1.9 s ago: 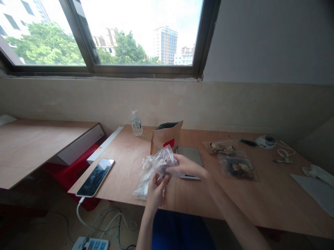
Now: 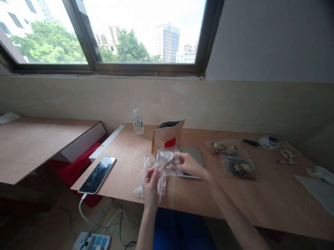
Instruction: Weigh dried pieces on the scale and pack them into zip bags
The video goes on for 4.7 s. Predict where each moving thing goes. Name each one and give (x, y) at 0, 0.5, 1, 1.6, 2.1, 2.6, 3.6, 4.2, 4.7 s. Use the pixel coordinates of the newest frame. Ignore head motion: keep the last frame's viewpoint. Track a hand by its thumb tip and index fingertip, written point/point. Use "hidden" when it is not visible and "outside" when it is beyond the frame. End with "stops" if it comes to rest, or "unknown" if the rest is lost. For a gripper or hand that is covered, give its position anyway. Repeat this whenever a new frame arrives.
clear zip bag: (168, 163) (155, 169) (156, 171) (158, 170) (170, 168) (158, 179) (153, 177) (152, 181) (152, 181)
clear zip bag: (241, 168) (241, 168) (241, 168) (241, 168) (241, 168) (241, 168) (244, 173) (189, 165) (172, 169)
bunch of dark and tan dried slices: (173, 160) (181, 122) (169, 123) hidden hidden hidden hidden hidden hidden
left hand: (157, 170)/(156, 169) (145, 172)/(145, 173) (144, 172)/(145, 174) (149, 172)/(147, 176) (147, 174)/(148, 171) (151, 169)/(152, 172) (162, 172)/(161, 165) (200, 181)/(203, 177) (175, 173)/(179, 172)
right hand: (170, 168)/(169, 164) (181, 123)/(181, 120) (168, 125)/(166, 123) (183, 132)/(181, 138) (179, 150)/(180, 154) (168, 162)/(166, 163) (245, 163)/(244, 164) (203, 160)/(203, 164) (179, 170)/(176, 176)

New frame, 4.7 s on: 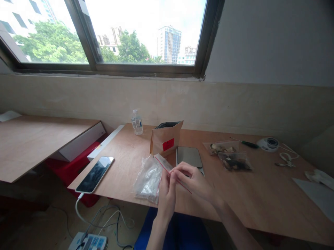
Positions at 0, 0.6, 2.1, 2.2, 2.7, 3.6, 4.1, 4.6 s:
clear zip bag: (168, 169) (169, 170) (174, 173) (171, 171) (170, 173) (160, 167) (160, 166) (163, 166)
bunch of dark dried slices: hidden hidden hidden hidden (171, 171) (179, 136) (167, 122) hidden
left hand: (172, 173)/(176, 173) (171, 173)/(175, 179) (164, 172)/(164, 164) (163, 171)/(163, 164) (162, 171)/(164, 164) (155, 169)/(161, 164) stops
right hand: (176, 171)/(173, 176) (173, 176)/(174, 174) (181, 162)/(181, 161) (180, 165)/(176, 165) (169, 175)/(164, 163) (182, 136)/(181, 128) (164, 124)/(165, 119) (168, 127)/(167, 128)

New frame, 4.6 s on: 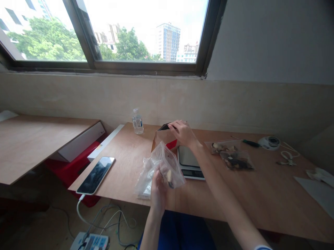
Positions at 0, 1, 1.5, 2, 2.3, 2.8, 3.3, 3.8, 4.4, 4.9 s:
clear zip bag: (167, 167) (169, 162) (161, 161) (156, 159) (156, 160) (155, 160) (157, 160) (160, 161) (177, 162) (175, 182)
bunch of tan dried slices: (169, 178) (169, 162) (173, 152) (173, 118) (171, 121) (169, 123) (172, 124) hidden hidden hidden
left hand: (160, 170)/(162, 162) (168, 174)/(162, 162) (158, 170)/(157, 163) (154, 169)/(154, 163) (155, 169)/(154, 163) (154, 169)/(154, 163) (155, 169)/(155, 163) (158, 170)/(157, 163) (165, 176)/(165, 166) (163, 163)/(164, 166)
right hand: (171, 126)/(169, 128) (167, 168)/(166, 165) (174, 150)/(172, 152) (174, 118)/(174, 120) (173, 121)/(172, 123) (172, 124)/(169, 125) (174, 126)/(172, 126) (178, 125)/(173, 124) (178, 152)/(178, 156) (180, 168)/(176, 171)

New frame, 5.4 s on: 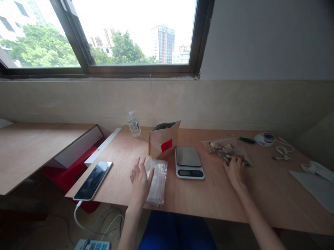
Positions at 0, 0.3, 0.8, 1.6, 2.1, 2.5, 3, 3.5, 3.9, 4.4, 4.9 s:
clear zip bag: (236, 158) (237, 162) (190, 187) (179, 173) (178, 181) (198, 176) (179, 180) (172, 179) (160, 175) (157, 173) (160, 169)
dark dried slice: hidden hidden hidden hidden hidden hidden hidden (179, 172) (182, 134) (168, 125) hidden
bunch of brown dried slices: hidden hidden hidden hidden hidden (199, 173) (177, 179) (173, 184) (163, 181) (161, 179) (164, 176)
left hand: (152, 169)/(145, 159) (158, 176)/(156, 166) (177, 179)/(179, 179) (189, 188)/(187, 181) (181, 181)/(183, 192) (171, 179)/(177, 181) (170, 180)/(167, 167) (166, 179)/(166, 165) (150, 175)/(157, 165) (147, 173)/(155, 165) (156, 175)/(157, 164)
right hand: (226, 161)/(230, 159) (230, 160)/(231, 159) (200, 177)/(193, 175) (183, 181)/(182, 180) (189, 178)/(188, 183) (212, 157)/(211, 160) (182, 173)/(178, 172) (174, 176)/(167, 172) (178, 138)/(180, 133) (169, 127)/(168, 126) (171, 154)/(166, 158)

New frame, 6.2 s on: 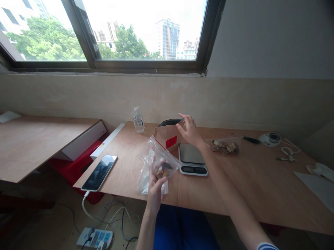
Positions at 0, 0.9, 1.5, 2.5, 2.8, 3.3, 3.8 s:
clear zip bag: (163, 162) (172, 157) (173, 161) (173, 162) (159, 162) (157, 161) (160, 159)
bunch of brown dried slices: (163, 169) (168, 166) (171, 165) (171, 164) (177, 148) (168, 122) hidden
left hand: (164, 175)/(153, 158) (170, 174)/(166, 168) (165, 170)/(164, 165) (159, 168)/(160, 161) (148, 169)/(150, 164) (144, 169)/(146, 165) (148, 168)/(149, 163)
right hand: (179, 125)/(179, 116) (176, 171)/(171, 162) (174, 171)/(169, 164) (168, 169)/(165, 166) (181, 148)/(178, 145) (174, 120)/(170, 121) (181, 125)/(176, 127)

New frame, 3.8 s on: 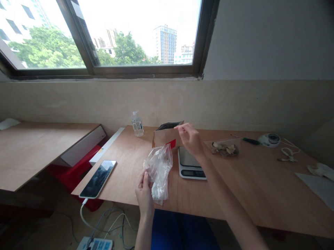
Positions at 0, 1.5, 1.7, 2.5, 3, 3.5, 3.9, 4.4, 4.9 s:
clear zip bag: (158, 164) (158, 177) (155, 179) stops
clear zip bag: (226, 148) (230, 146) (229, 147) (195, 184) (183, 171) (181, 173) (183, 172) (179, 173) (179, 174)
left hand: (147, 173)/(148, 168) (162, 168)/(160, 160) (164, 174)/(161, 165) (183, 180)/(183, 184) (185, 176)/(185, 183) (186, 179)/(186, 185) (185, 178)/(189, 185) (183, 179)/(185, 187) (183, 180)/(180, 192)
right hand: (179, 129)/(174, 131) (225, 149)/(226, 148) (225, 150)/(226, 150) (197, 167)/(197, 163) (189, 183)/(188, 183) (190, 180)/(189, 187) (194, 175)/(192, 178) (188, 184)/(185, 185) (188, 186)/(185, 193)

